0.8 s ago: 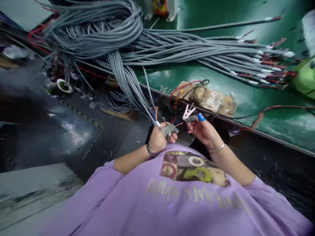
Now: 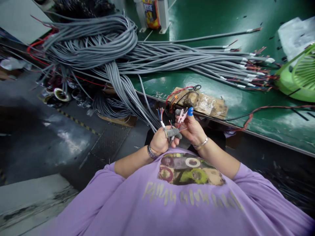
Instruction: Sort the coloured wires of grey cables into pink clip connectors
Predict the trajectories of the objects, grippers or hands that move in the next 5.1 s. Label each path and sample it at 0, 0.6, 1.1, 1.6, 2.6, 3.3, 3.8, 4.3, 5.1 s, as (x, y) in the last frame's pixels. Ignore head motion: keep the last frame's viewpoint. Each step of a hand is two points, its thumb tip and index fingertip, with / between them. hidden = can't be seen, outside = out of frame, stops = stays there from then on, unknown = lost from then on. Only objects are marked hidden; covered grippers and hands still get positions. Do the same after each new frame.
grey cable with coloured wire ends: (167, 130) (167, 134) (166, 131) (167, 131) (166, 131) (167, 133) (167, 131) (167, 135) (171, 136)
right hand: (188, 105)/(180, 114) (194, 106)/(181, 117) (190, 111)/(183, 118) (188, 106)/(180, 113) (188, 105)/(180, 114) (190, 109)/(181, 115) (188, 109)/(180, 114) (190, 117)/(180, 127) (184, 133)/(183, 131)

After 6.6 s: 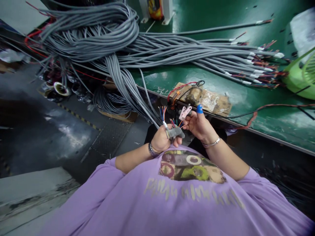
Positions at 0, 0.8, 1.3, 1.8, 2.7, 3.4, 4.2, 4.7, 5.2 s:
grey cable with coloured wire ends: (169, 130) (170, 127) (170, 129) (170, 128) (171, 127) (168, 127) (170, 129) (164, 128) (178, 136)
left hand: (182, 128)/(182, 136) (183, 127)/(182, 134) (183, 127)/(182, 135) (184, 126)/(182, 134) (183, 124)/(182, 131) (179, 123)/(179, 128) (180, 126)/(180, 131) (174, 125)/(179, 126) (185, 138)/(184, 137)
right hand: (197, 103)/(184, 114) (196, 103)/(183, 113) (190, 106)/(182, 113) unknown

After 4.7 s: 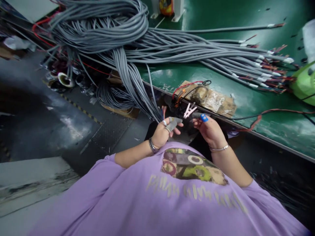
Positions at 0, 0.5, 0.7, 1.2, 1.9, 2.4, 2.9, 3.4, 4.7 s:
grey cable with coloured wire ends: (167, 125) (180, 134) (180, 132) (182, 132) (178, 131) (174, 128) (177, 129) (179, 131) (175, 127)
left hand: (178, 123)/(181, 124) (187, 137)/(186, 136) (188, 135)/(182, 135) (190, 134)/(184, 137) (186, 134)/(181, 134) (181, 127)/(175, 131) (183, 129)/(177, 133) (186, 133)/(179, 136) (180, 127)/(175, 131)
right hand: (201, 116)/(196, 119) (185, 133)/(188, 130) (188, 130)/(190, 130) (186, 127)/(188, 128) (181, 129)/(185, 129) (183, 133)/(185, 132) (183, 126)/(185, 127) stops

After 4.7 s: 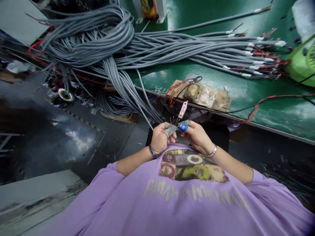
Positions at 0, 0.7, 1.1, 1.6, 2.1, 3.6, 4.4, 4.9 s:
left hand: (176, 126)/(172, 131) (178, 128)/(175, 130) (180, 124)/(178, 127) (180, 124)/(177, 127) (178, 126)/(175, 130) (176, 128)/(173, 132) (179, 122)/(175, 128) (175, 125)/(171, 129)
right hand: (180, 126)/(181, 127) (192, 105)/(183, 114) (192, 103)/(182, 113) (193, 99)/(180, 109) (188, 104)/(181, 111) (190, 99)/(180, 111) (187, 101)/(181, 108) (191, 99)/(180, 112)

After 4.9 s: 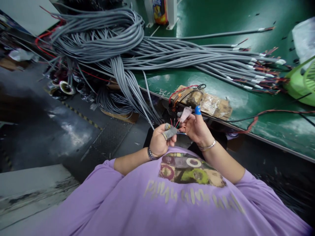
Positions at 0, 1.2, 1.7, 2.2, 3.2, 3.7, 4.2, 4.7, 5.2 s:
grey cable with coloured wire ends: (173, 130) (175, 129) (172, 131) (174, 133) (176, 129) (174, 132) (175, 132) (180, 140) (176, 129)
left hand: (177, 129)/(172, 133) (180, 127)/(175, 132) (175, 130)/(171, 133) (181, 133)/(176, 138) (182, 126)/(176, 131) (180, 131)/(175, 135) (182, 131)/(177, 135) (188, 142)/(182, 144) (181, 128)/(177, 133)
right hand: (195, 106)/(183, 116) (191, 107)/(183, 114) (184, 121)/(180, 125) (178, 129)/(180, 128) (194, 105)/(182, 113) (185, 126)/(182, 128) (184, 128)/(181, 127) (183, 125)/(185, 127) (190, 109)/(182, 118)

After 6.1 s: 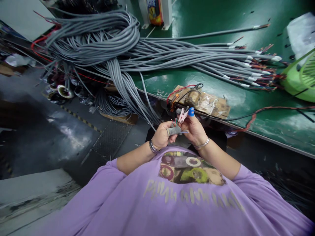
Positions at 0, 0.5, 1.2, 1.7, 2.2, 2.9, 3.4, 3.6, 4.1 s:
grey cable with coloured wire ends: (176, 129) (175, 130) (176, 129) (174, 133) (174, 131) (174, 132) (175, 133) (176, 136) (173, 132)
left hand: (181, 127)/(177, 132) (180, 129)/(176, 133) (181, 127)/(176, 131) (182, 134)/(176, 138) (181, 130)/(177, 135) (180, 131)/(177, 136) (183, 135)/(179, 139) (185, 139)/(179, 143) (177, 131)/(176, 136)
right hand: (192, 106)/(181, 115) (192, 107)/(182, 117) (192, 104)/(180, 112) (181, 127)/(178, 128) (181, 131)/(180, 127) (181, 129)/(183, 130) (180, 131)/(180, 131) (176, 131)/(181, 132) (181, 130)/(181, 132)

